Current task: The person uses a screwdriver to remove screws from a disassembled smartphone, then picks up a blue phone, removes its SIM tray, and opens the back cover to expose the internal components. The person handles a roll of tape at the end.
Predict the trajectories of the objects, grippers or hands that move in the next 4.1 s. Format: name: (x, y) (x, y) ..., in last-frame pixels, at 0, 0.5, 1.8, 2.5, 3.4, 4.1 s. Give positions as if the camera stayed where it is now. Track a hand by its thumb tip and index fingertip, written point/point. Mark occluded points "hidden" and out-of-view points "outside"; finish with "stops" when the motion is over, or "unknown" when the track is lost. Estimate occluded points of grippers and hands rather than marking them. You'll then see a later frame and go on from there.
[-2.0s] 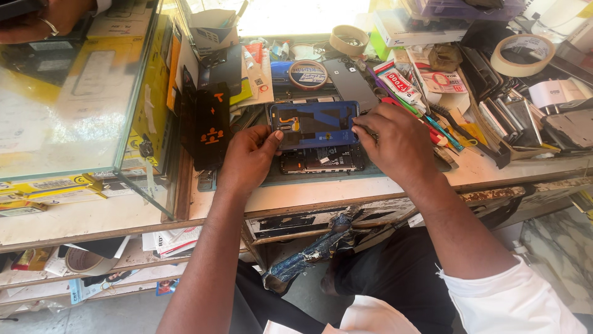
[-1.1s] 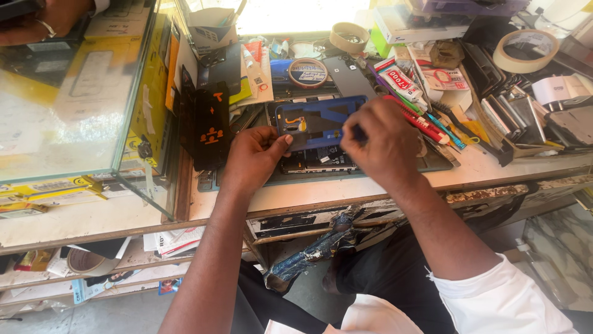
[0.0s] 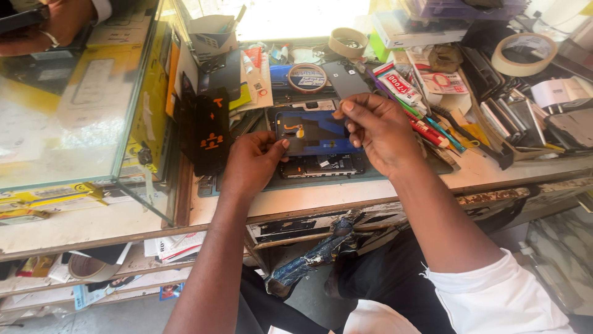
blue phone back cover: (319, 132) (302, 119) (304, 122) (298, 121) (300, 118) (324, 133)
small black phone part with orange flex cable: hidden hidden (378, 140) (316, 159) (378, 144) (378, 144)
left hand: (286, 142)/(288, 145) (275, 135)/(274, 136) (276, 139)/(275, 134) (273, 135)/(275, 128) (270, 134)/(274, 124) (280, 147)/(278, 137)
right hand: (349, 104)/(344, 107) (350, 110)/(345, 113) (393, 135)/(391, 120) (321, 159)/(327, 144) (390, 145)/(398, 139) (373, 133)/(377, 120)

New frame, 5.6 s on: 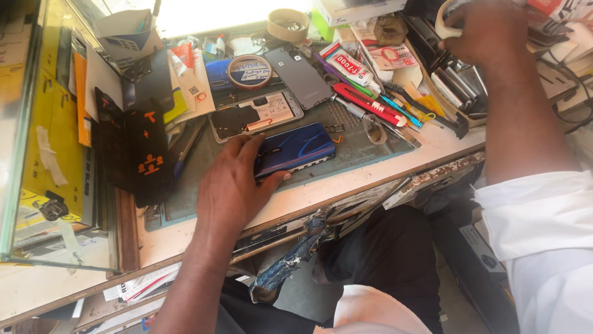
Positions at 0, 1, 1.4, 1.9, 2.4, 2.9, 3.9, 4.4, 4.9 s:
cream masking tape roll: (456, 19) (304, 183) (335, 241) (339, 254) (353, 238) (340, 229) (328, 236) (346, 254) (345, 154)
strip of masking tape: hidden hidden hidden hidden hidden hidden (395, 245) (421, 280) (489, 223)
left hand: (284, 177)/(259, 135) (295, 208)/(289, 178) (342, 277)/(334, 241) (352, 263)/(346, 262) (344, 266)/(351, 239) (354, 261)/(351, 221) (341, 249)/(335, 249) (353, 261)/(343, 273) (329, 177)/(319, 160)
right hand: (431, 45)/(442, 14) (335, 162)/(312, 166) (359, 244)/(348, 213) (361, 266)/(348, 236) (377, 223)/(362, 200) (363, 245)/(368, 232) (445, 250)/(446, 242) (475, 307)/(489, 291) (536, 230)/(541, 229)

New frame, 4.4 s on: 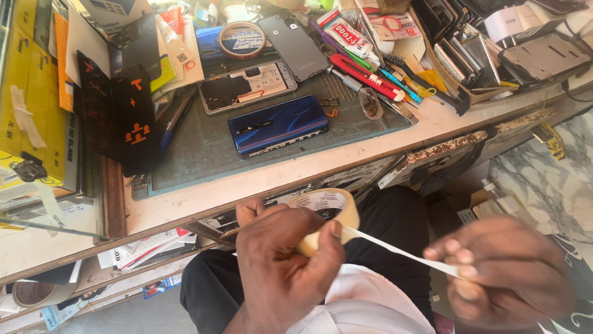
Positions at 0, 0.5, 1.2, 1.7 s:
cream masking tape roll: (322, 221) (321, 114) outside outside
strip of masking tape: (403, 252) (482, 199) (448, 192) (335, 179)
left hand: (335, 232)/(326, 244) (313, 145)/(302, 127) outside (333, 196)/(313, 187)
right hand: (456, 280)/(472, 264) (529, 207)/(535, 207) (440, 192)/(479, 183) (342, 182)/(376, 165)

